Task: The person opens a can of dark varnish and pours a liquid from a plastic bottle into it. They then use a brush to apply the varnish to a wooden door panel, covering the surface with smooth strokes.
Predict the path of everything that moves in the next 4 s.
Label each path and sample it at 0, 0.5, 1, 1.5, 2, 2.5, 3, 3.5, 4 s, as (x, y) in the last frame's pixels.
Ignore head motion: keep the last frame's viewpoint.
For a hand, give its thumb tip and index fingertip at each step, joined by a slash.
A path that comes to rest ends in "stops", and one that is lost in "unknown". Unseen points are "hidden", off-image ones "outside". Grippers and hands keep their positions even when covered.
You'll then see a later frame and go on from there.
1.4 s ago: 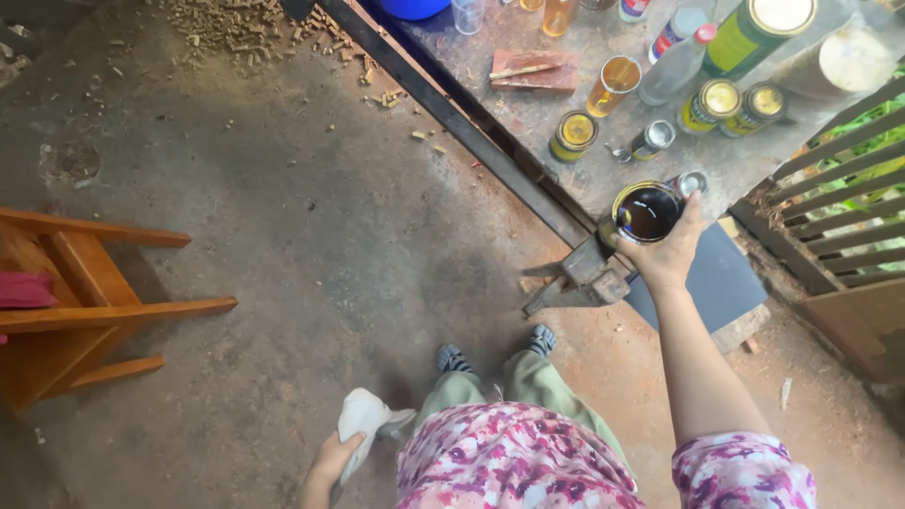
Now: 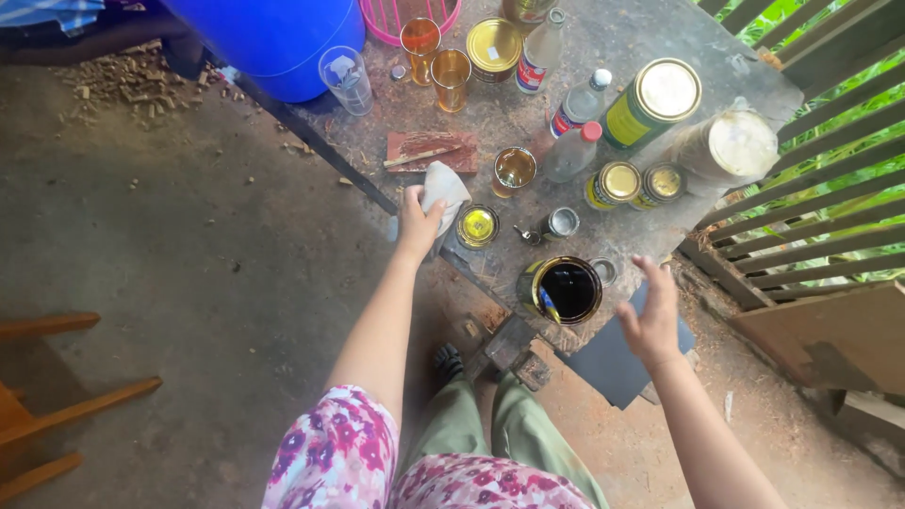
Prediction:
open can of dark varnish: (564, 290) (564, 290) (564, 290) (564, 290) (567, 286) (539, 253) (537, 248) (545, 251) (545, 251)
blue and yellow paintbrush: (547, 304) (547, 304) (547, 304) (547, 304) (552, 303) (527, 272) (524, 265) (535, 270) (535, 270)
small dark tin with silver lid: (560, 223) (563, 221) (568, 199) (578, 199) stops
large green and yellow can: (649, 105) (649, 105) (649, 105) (649, 105) (649, 105) (641, 100) (688, 76) (673, 298) (672, 322)
large gold can lid: (667, 89) (667, 89) (667, 89) (667, 89) (667, 89) (663, 78) (724, 60) (711, 286) (715, 320)
left hand: (445, 204)/(427, 192) (451, 202)/(442, 186) (470, 212)/(449, 183) (499, 287)/(494, 250) (579, 333)/(536, 259) (557, 284)/(502, 230) (555, 281)/(500, 227) (542, 316)/(497, 294) (620, 283)/(596, 248)
right hand: (598, 315)/(640, 259) (568, 236)/(565, 199) (560, 223)/(553, 183) (530, 222)/(534, 222) (701, 102)/(691, 124) (627, 110)/(682, 63) (682, 102)/(751, 53) (690, 327)/(728, 274) (691, 351)/(732, 317)

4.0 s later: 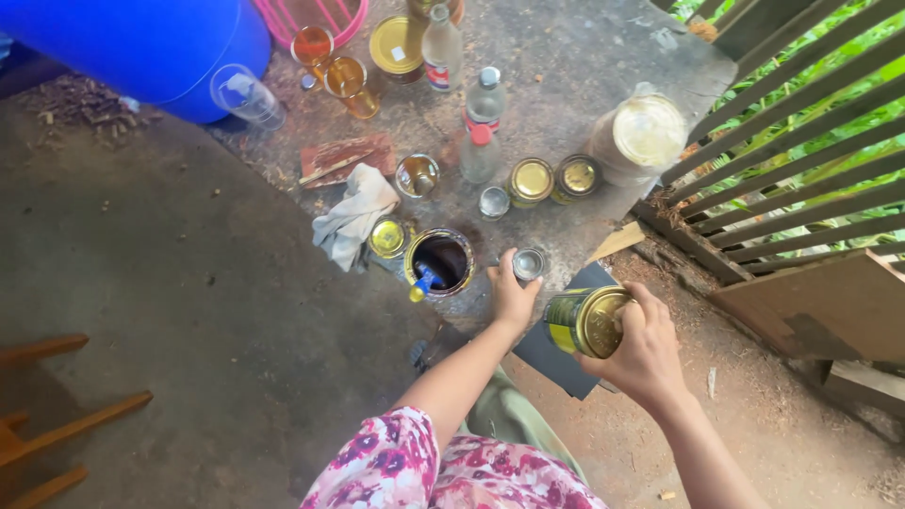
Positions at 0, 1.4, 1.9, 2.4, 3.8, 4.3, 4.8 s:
small blue tin with silver lid: (527, 264) (532, 219) stops
bunch of keys: hidden hidden (558, 284) (552, 283) (475, 348) stops
large green and yellow can: (585, 321) (523, 297) (521, 299) (520, 298) (513, 296) (511, 283) (495, 268)
large gold can lid: (608, 322) (524, 296) (523, 298) (520, 296) (442, 382) (421, 385) (397, 391)
left hand: (541, 281)/(514, 247) (530, 335)/(522, 266) (522, 337)/(533, 263) (524, 333)/(545, 277) (453, 417)/(450, 347) (431, 423)/(428, 355) (409, 426)/(403, 362)
right hand: (583, 355)/(621, 320) (568, 280)/(567, 283) (558, 287)/(559, 285) (558, 291)/(554, 283) (486, 327)/(555, 282) (485, 318)/(554, 271) (478, 304)/(527, 236)

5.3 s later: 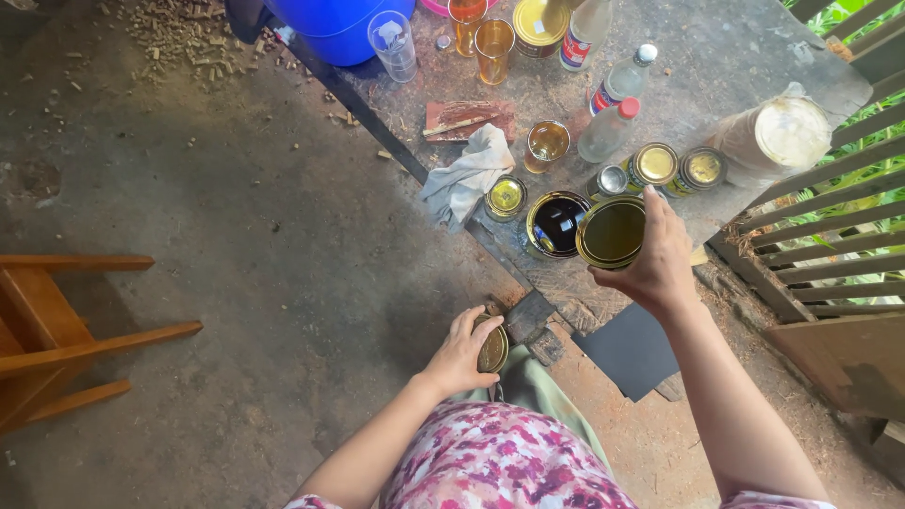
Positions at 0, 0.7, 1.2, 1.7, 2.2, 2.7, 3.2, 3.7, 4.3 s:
large green and yellow can: (618, 233) (614, 231) (614, 232) (615, 233) (615, 232) (616, 233) (624, 236) (615, 268) (617, 274)
large gold can lid: (489, 346) (486, 347) (488, 344) (492, 344) (496, 344) (500, 346) (523, 340) (567, 314) (626, 270)
left hand: (495, 381)/(501, 318) (490, 381)/(495, 317) (492, 378)/(497, 315) (495, 377)/(502, 316) (498, 378)/(506, 316) (503, 380)/(510, 317) (531, 377)/(533, 307) (574, 353)/(589, 289) (626, 308)/(654, 255)
right hand: (597, 271)/(653, 188) (594, 272)/(643, 183) (594, 274)/(639, 182) (593, 275)/(635, 180) (594, 274)/(633, 180) (594, 274)/(632, 180) (604, 270)/(666, 194) (590, 294)/(674, 249) (645, 315)/(700, 264)

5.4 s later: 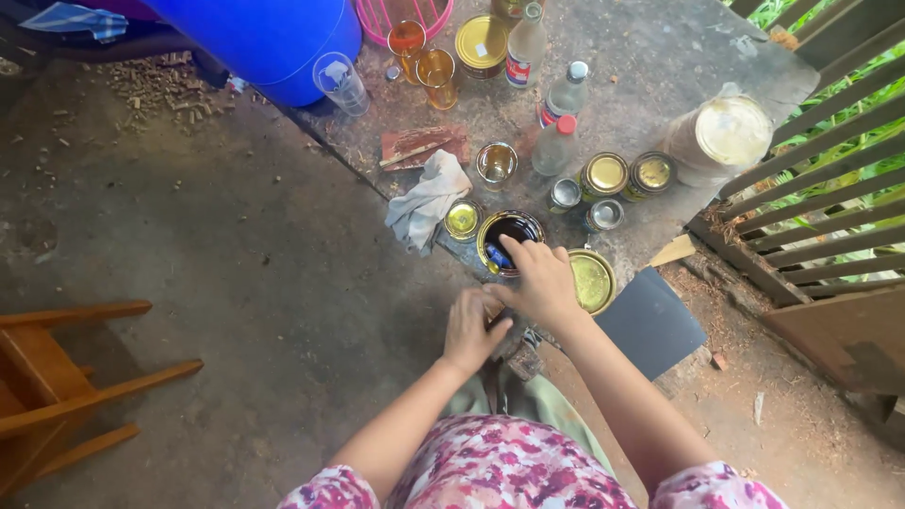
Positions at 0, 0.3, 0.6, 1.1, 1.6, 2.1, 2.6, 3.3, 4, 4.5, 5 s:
blue and yellow paintbrush: (498, 259) (507, 252) (506, 243) (512, 237) (514, 236) (545, 230) (547, 229) (519, 231) (525, 222) stops
clear plastic bottle: (554, 147) (554, 147) (554, 147) (554, 147) (554, 147) (554, 147) (554, 147) (554, 147) (543, 139) (488, 206) (483, 259)
red bottle cap: (566, 124) (566, 124) (566, 124) (566, 124) (566, 124) (566, 124) (566, 124) (566, 124) (558, 119) (535, 179) hidden
left hand: (508, 324)/(492, 301) (521, 275)/(474, 216) (524, 276)/(482, 210) (525, 272)/(484, 212) (525, 272)/(483, 215) (528, 276)/(483, 218) (527, 280)/(480, 217) (511, 288)/(470, 233) (480, 275)/(441, 240) (487, 238)/(453, 180) (471, 293)/(464, 235)
right hand: (492, 280)/(505, 247) (508, 261)/(510, 248) (504, 251)/(508, 239) (513, 246)/(513, 231) (517, 246)/(515, 232) (547, 237)/(549, 225) (553, 237)/(557, 223) (520, 238)/(527, 231) (546, 128)/(558, 109) (512, 191)/(530, 171) (486, 217)/(505, 244)

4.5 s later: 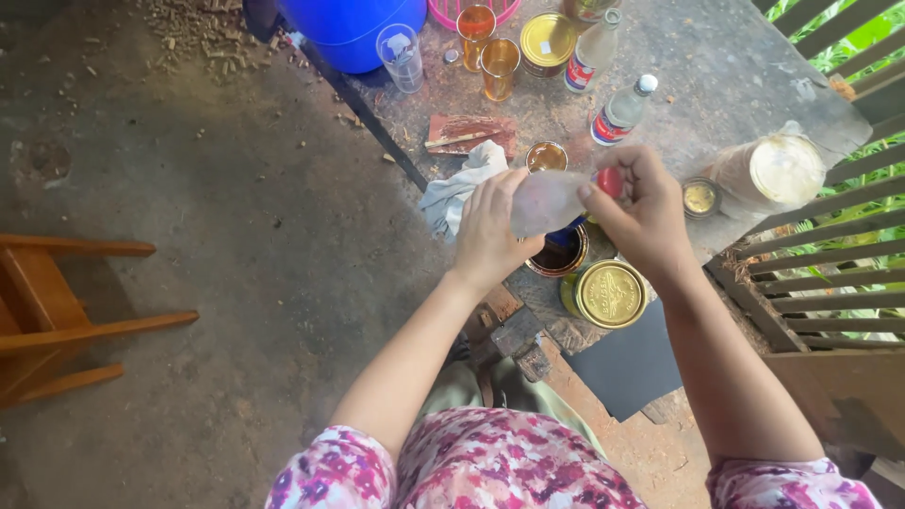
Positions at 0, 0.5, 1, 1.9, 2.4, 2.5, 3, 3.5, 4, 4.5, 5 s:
clear plastic bottle: (544, 202) (525, 256) (523, 261) (520, 284) (522, 307) (522, 293) (493, 245) stops
red bottle cap: (608, 181) hidden hidden hidden hidden (590, 318) (633, 330) (632, 329) (628, 324) (623, 320) (619, 316)
left hand: (540, 233)/(521, 170) (510, 285)/(518, 226) (504, 292)/(517, 233) (499, 299)/(519, 257) (498, 327)/(511, 282) (500, 317)/(509, 268) (469, 262)/(489, 221) (470, 237)/(488, 215) stops
right hand: (584, 190)/(604, 173) (543, 212)/(555, 242) (541, 229)/(555, 252) (542, 258)/(548, 290) (574, 279)/(576, 308) (607, 274)/(606, 304) (675, 293)/(648, 321) (672, 291)/(649, 320) (669, 288)/(644, 316) (663, 284)/(638, 312) (657, 279)/(634, 309)

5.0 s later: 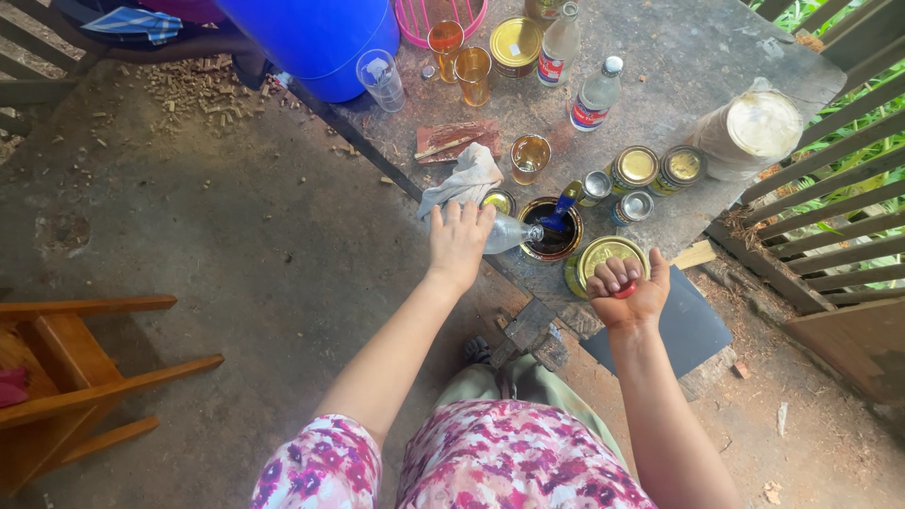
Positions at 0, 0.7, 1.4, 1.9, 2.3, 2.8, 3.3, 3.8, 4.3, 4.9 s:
open can of dark varnish: (550, 229) (550, 229) (550, 229) (550, 229) (550, 229) (555, 224) (548, 238) (457, 325) outside outside
blue and yellow paintbrush: (563, 206) (563, 206) (563, 206) (563, 206) (563, 206) (566, 205) (561, 214) (457, 314) outside outside
clear plastic bottle: (495, 233) (505, 252) (532, 304) (550, 302) (721, 223) (698, 210) (703, 212) (703, 212) hidden hidden
red bottle cap: (625, 288) hidden hidden (593, 303) (770, 211) (739, 199) (744, 200) (744, 200) hidden hidden
left hand: (475, 232)/(487, 207) (496, 280)/(494, 228) (524, 331)/(527, 278) (557, 329)/(547, 272) (541, 293)/(498, 234) (569, 261)/(517, 203) (568, 272)/(509, 219) (505, 329)/(421, 304) outside outside
right hand: (656, 247)/(638, 280) (610, 213)/(602, 248) (543, 274)/(565, 292) (558, 304)/(581, 299) (741, 210)/(763, 218) (706, 197)/(736, 190) (564, 215)/(577, 162) (464, 317)/(463, 303) outside/(342, 505) outside

